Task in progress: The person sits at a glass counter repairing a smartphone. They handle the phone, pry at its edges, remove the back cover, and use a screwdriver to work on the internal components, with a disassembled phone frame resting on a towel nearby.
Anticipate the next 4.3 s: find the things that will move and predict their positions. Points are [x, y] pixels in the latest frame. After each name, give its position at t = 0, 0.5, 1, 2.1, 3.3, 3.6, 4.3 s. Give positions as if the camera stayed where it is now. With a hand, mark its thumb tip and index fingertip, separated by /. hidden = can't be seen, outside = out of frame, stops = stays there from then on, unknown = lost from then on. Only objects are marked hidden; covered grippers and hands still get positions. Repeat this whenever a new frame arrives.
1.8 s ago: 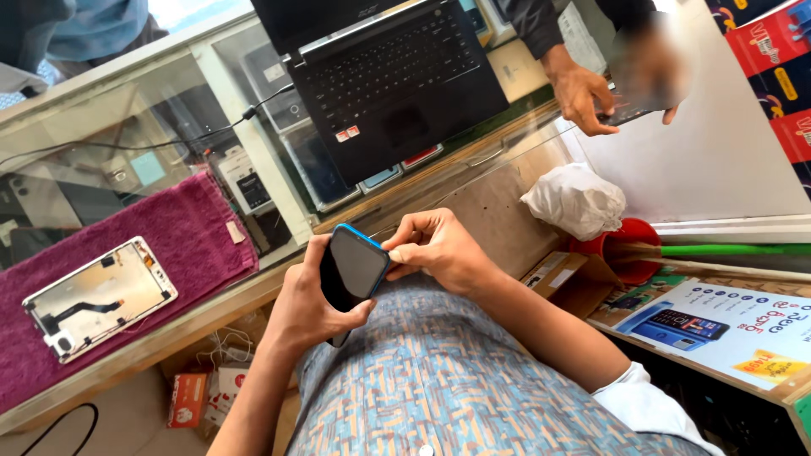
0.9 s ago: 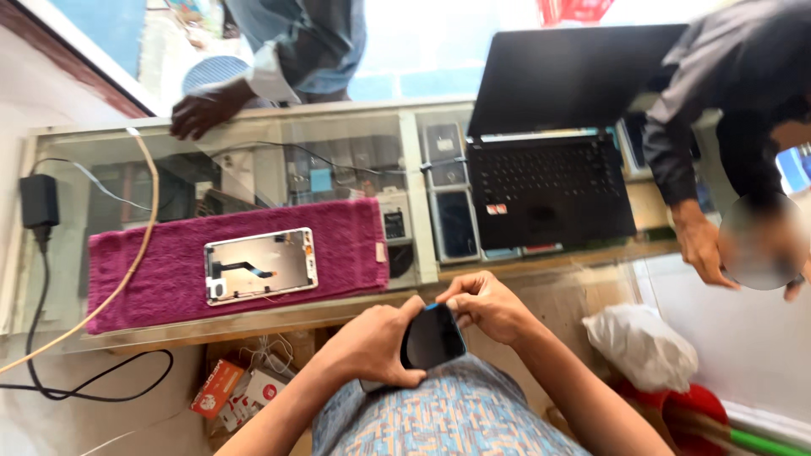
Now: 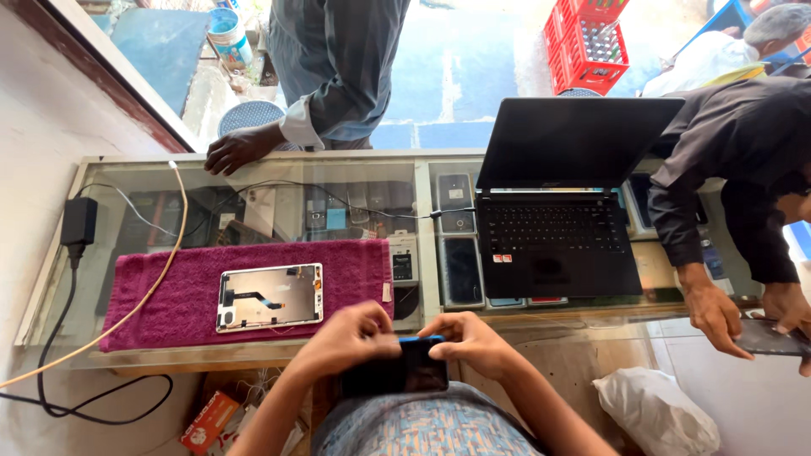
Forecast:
black smartphone: [399, 367] [469, 298] [520, 315] [417, 311] [493, 320] [526, 331] [516, 341]
blue phone back cover: [418, 339] [482, 290] [532, 308] [436, 312] [511, 286] [544, 301] [532, 312]
left hand: [397, 349]/[388, 330] [484, 288]/[444, 254] [541, 313]/[494, 268] [437, 325]/[403, 259] [513, 345]/[493, 256] [543, 362]/[528, 274] [527, 379]/[509, 285]
right hand: [431, 354]/[422, 338] [495, 342]/[492, 315] [547, 368]/[541, 340] [438, 309]/[434, 264] [526, 294]/[516, 287] [557, 309]/[554, 306] [558, 323]/[538, 306]

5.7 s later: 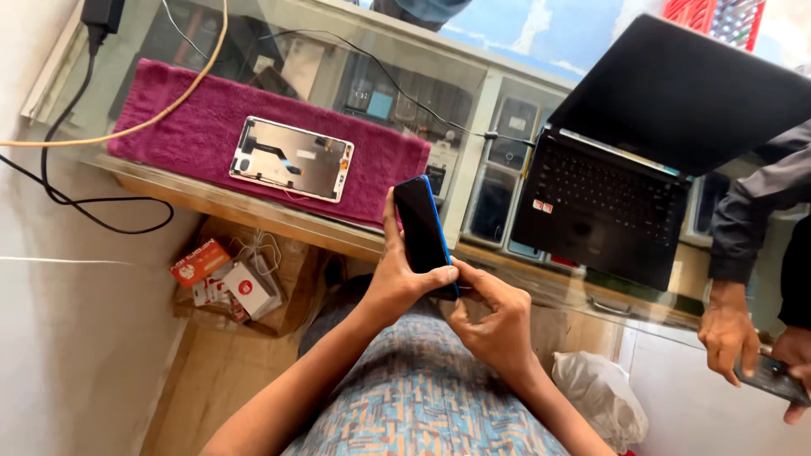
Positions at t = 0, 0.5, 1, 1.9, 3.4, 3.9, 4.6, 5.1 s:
black smartphone: [422, 234] [514, 285] [541, 385] outside outside [415, 417] [436, 288] [448, 249]
blue phone back cover: [440, 231] [522, 284] [547, 383] outside outside [434, 427] [454, 293] [466, 221]
left hand: [451, 270]/[384, 189] [526, 328]/[491, 234] [527, 427]/[543, 331] outside outside outside/[419, 349] [437, 338]/[415, 234] [450, 295]/[437, 193]
right hand: [459, 297]/[453, 255] [537, 360]/[550, 313] outside/[561, 447] outside outside [447, 412]/[461, 390] [474, 264]/[468, 257] [481, 226]/[482, 226]

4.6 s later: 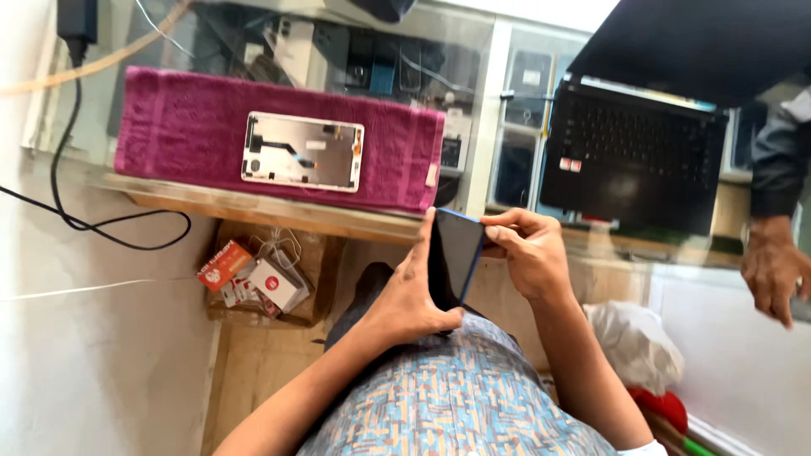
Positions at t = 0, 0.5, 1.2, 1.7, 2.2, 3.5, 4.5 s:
black smartphone: [454, 260] [461, 217] [419, 176] [419, 199] [428, 225] [577, 430] [523, 360]
blue phone back cover: [474, 262] [476, 183] [443, 150] [448, 180] [458, 209] [613, 423] [554, 332]
left hand: [461, 312]/[423, 204] [470, 264]/[442, 157] [398, 221]/[418, 119] [392, 235]/[436, 141] [398, 256]/[447, 171] outside/[619, 392] [475, 389]/[560, 313]
right hand: [490, 228]/[484, 222] [494, 187]/[494, 186] [455, 162]/[436, 145] [459, 197]/[446, 174] [466, 233]/[462, 219] [608, 438]/[604, 419] [559, 327]/[555, 323]

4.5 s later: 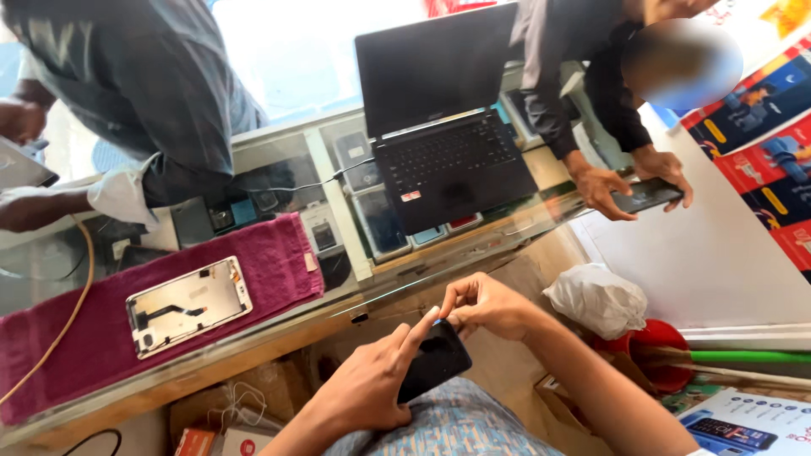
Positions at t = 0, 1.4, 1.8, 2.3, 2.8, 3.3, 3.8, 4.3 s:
black smartphone: [431, 362] [336, 298] [272, 293] [228, 278] [221, 266] [230, 245] [247, 249] [260, 272]
blue phone back cover: [441, 324] [340, 292] [269, 282] [220, 267] [212, 253] [227, 226] [234, 225] [258, 232]
left hand: [404, 413]/[428, 306] [366, 311]/[302, 277] [305, 301]/[241, 282] [259, 286]/[204, 262] [251, 276]/[202, 252] [256, 251]/[201, 225] [259, 263]/[221, 229] [264, 286]/[276, 266]
right hand: [446, 318]/[445, 317] [396, 331]/[378, 310] [328, 313]/[310, 294] [273, 305]/[252, 263] [262, 290]/[240, 250] [278, 260]/[252, 219] [291, 255]/[265, 230] [318, 254]/[298, 235]

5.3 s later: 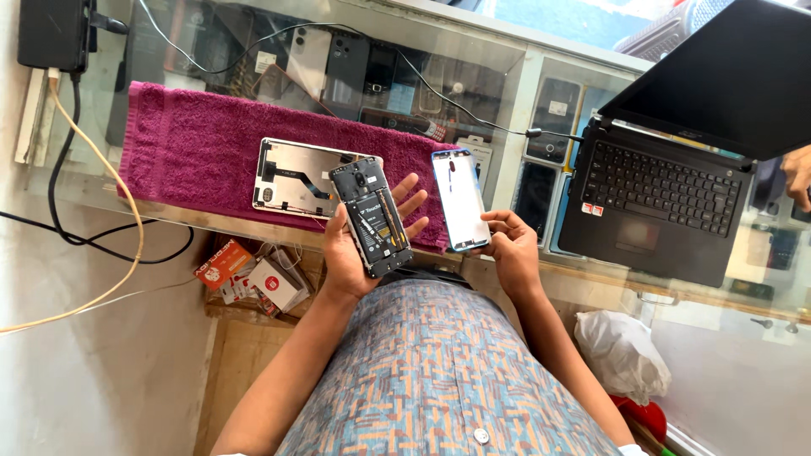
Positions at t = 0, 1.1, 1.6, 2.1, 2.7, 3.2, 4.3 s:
black smartphone: [370, 215] [412, 214] [407, 220] [393, 214] [375, 221] [420, 302] outside
blue phone back cover: [461, 199] [434, 197] stops
left hand: [337, 202]/[381, 160] [360, 173]/[440, 168] [356, 179]/[430, 174] [333, 169]/[429, 168] [329, 176]/[423, 201] [400, 256]/[462, 262] outside
right hand: [492, 240]/[481, 217] outside outside outside/[590, 454] [439, 405]/[451, 419] [501, 345]/[497, 335] outside

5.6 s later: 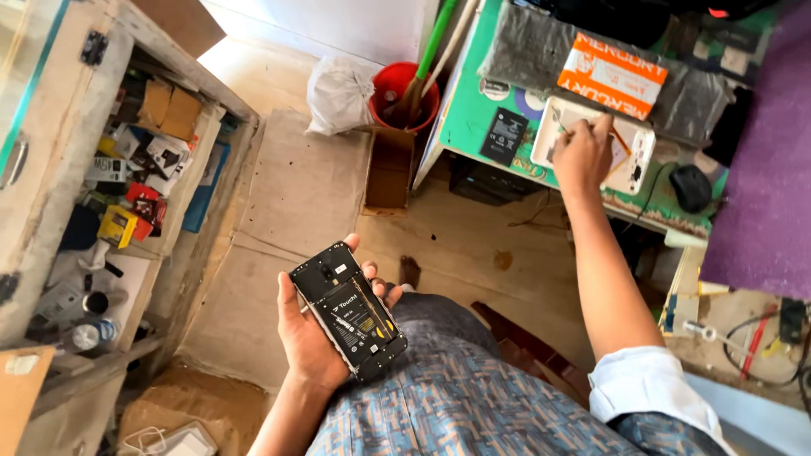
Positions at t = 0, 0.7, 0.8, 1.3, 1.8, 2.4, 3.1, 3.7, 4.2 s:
black smartphone: [348, 310] [362, 293] [362, 292] [311, 311] [50, 449] outside outside outside outside
green and yellow screwdriver: [564, 129] [575, 126] [590, 126] [510, 148] [83, 358] outside outside outside outside
left hand: [276, 270]/[354, 236] [291, 254]/[367, 222] [290, 252]/[366, 220] [225, 288]/[294, 236] outside/[4, 379] outside outside outside outside
right hand: [560, 127]/[569, 127] [573, 104]/[570, 107] [591, 97]/[584, 101] [525, 123]/[515, 128] [197, 280]/[196, 281] outside outside outside outside

